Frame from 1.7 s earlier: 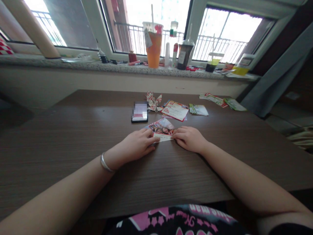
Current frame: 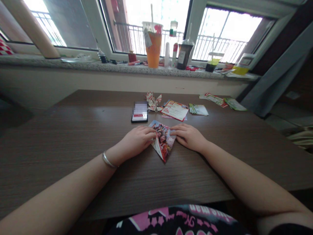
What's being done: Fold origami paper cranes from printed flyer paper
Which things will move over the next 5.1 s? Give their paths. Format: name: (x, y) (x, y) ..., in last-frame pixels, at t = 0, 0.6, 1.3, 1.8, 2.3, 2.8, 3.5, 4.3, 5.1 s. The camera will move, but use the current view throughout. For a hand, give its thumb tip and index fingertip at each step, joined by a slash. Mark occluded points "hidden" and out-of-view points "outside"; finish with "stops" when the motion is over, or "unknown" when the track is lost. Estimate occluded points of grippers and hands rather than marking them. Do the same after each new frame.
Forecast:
partly folded printed flyer sheet: (163, 139) (161, 138) (167, 134) (169, 135) (170, 136) stops
left hand: (152, 140)/(158, 138) (156, 143)/(160, 135) (158, 147)/(164, 138) (159, 145)/(161, 143) (156, 141)/(160, 141) (158, 143)/(162, 143) (159, 144)/(163, 144) (160, 145)/(167, 145) (160, 145)/(166, 145)
right hand: (176, 137)/(169, 136) (173, 144)/(170, 145) (172, 144)/(171, 145) (174, 139)/(175, 142) (175, 136)/(174, 137) (174, 135)/(176, 137) (175, 134)/(177, 136) (169, 139)/(171, 139) (170, 138)/(173, 138)

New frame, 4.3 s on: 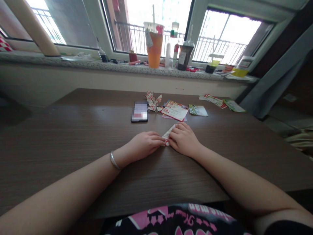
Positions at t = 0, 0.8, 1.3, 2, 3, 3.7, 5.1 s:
partly folded printed flyer sheet: (170, 134) (172, 135) (175, 136) (179, 132) (179, 132) (179, 133) (170, 133)
right hand: (169, 139)/(171, 140) (170, 138)/(173, 139) (175, 137)/(178, 138) (170, 140)/(173, 141) (170, 139)/(173, 140) (170, 139)/(173, 140) (169, 140)/(169, 139)

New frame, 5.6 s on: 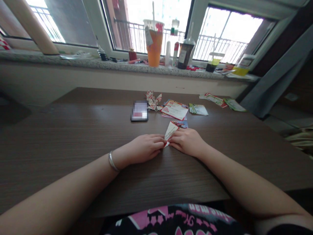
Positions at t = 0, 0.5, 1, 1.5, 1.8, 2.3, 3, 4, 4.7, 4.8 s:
partly folded printed flyer sheet: (173, 131) (169, 130) (167, 129) (168, 130) (168, 130) (168, 130) (169, 130) (169, 131) (167, 133) (166, 133)
left hand: (160, 151)/(166, 149) (160, 152)/(167, 149) (161, 152)/(168, 149) (162, 152)/(168, 150) (162, 152)/(168, 150) (161, 152)/(167, 151) (162, 152)/(168, 151) (161, 153)/(168, 153) (160, 154)/(171, 155) (160, 154)/(171, 156)
right hand: (169, 144)/(169, 142) (169, 141)/(170, 141) (168, 141)/(171, 139) (169, 141)/(171, 133) (171, 139)/(173, 131) (174, 135)/(175, 129) (178, 129)/(179, 125) (181, 126)/(181, 127) (172, 136)/(170, 126) (171, 137)/(169, 125)

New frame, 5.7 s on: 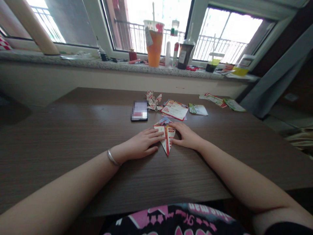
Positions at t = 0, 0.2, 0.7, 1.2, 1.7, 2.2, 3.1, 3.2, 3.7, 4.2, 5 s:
partly folded printed flyer sheet: (166, 134) (166, 135) (167, 134) (166, 137) (165, 138) (164, 138) (163, 137) (162, 137) (162, 136) (162, 135) (163, 128)
left hand: (158, 148)/(167, 137) (158, 148)/(167, 137) (158, 148)/(167, 138) (158, 147)/(167, 143) (161, 151)/(170, 144) (159, 143)/(164, 138) (151, 143)/(155, 138) (149, 143)/(151, 138) (139, 140)/(141, 140) (143, 138)/(142, 139) (150, 133)/(143, 135)
right hand: (170, 141)/(167, 125) (173, 135)/(170, 122) (180, 125)/(177, 125) (176, 136)/(170, 133) (174, 139)/(168, 134) (174, 138)/(168, 130) (178, 139)/(169, 135) (179, 141)/(169, 135) (181, 139)/(173, 135) (180, 135)/(177, 136) (178, 132)/(177, 133)

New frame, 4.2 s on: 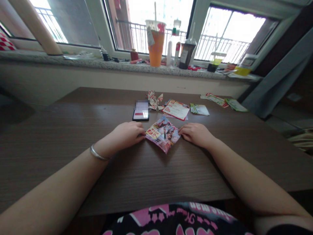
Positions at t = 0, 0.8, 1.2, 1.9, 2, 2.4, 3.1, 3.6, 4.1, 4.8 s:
partly folded printed flyer sheet: (163, 134) (165, 127) (164, 127) (165, 126) (165, 126) (165, 127) (164, 134) (165, 135) (165, 134) (165, 130)
left hand: (145, 137)/(144, 138) (152, 132)/(144, 134) (152, 131)/(145, 132) (149, 130)/(149, 128) (149, 129)/(149, 128) (152, 131)/(153, 131) (158, 145)/(162, 142) (160, 148)/(160, 145) (159, 149)/(164, 147) (164, 149)/(159, 147)
right hand: (182, 134)/(179, 136) (179, 131)/(178, 132) (178, 132)/(178, 130) (181, 131)/(178, 128) (182, 131)/(179, 127) (181, 132)/(179, 133) (175, 142)/(172, 142) (174, 146)/(170, 145) (174, 145)/(172, 146) (173, 141)/(173, 142)

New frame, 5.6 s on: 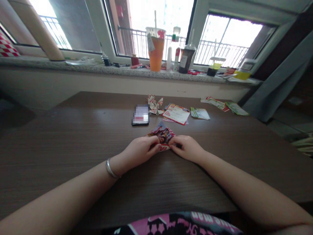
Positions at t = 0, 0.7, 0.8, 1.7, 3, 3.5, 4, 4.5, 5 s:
partly folded printed flyer sheet: (163, 137) (161, 136) (161, 136) (160, 137) (160, 130) stops
left hand: (160, 146)/(156, 149) (164, 148)/(158, 148) (162, 147)/(158, 146) (155, 142)/(151, 146) (158, 147)/(159, 144) (159, 148)/(161, 144) (160, 149)/(160, 144) (160, 149)/(161, 145) (163, 150)/(167, 140)
right hand: (171, 147)/(169, 148) (171, 146)/(168, 146) (171, 146)/(169, 146) (170, 145)/(165, 145) (171, 140)/(170, 141) (171, 140)/(169, 140) (171, 139)/(169, 140) (171, 140)/(169, 140) (175, 140)/(172, 141)

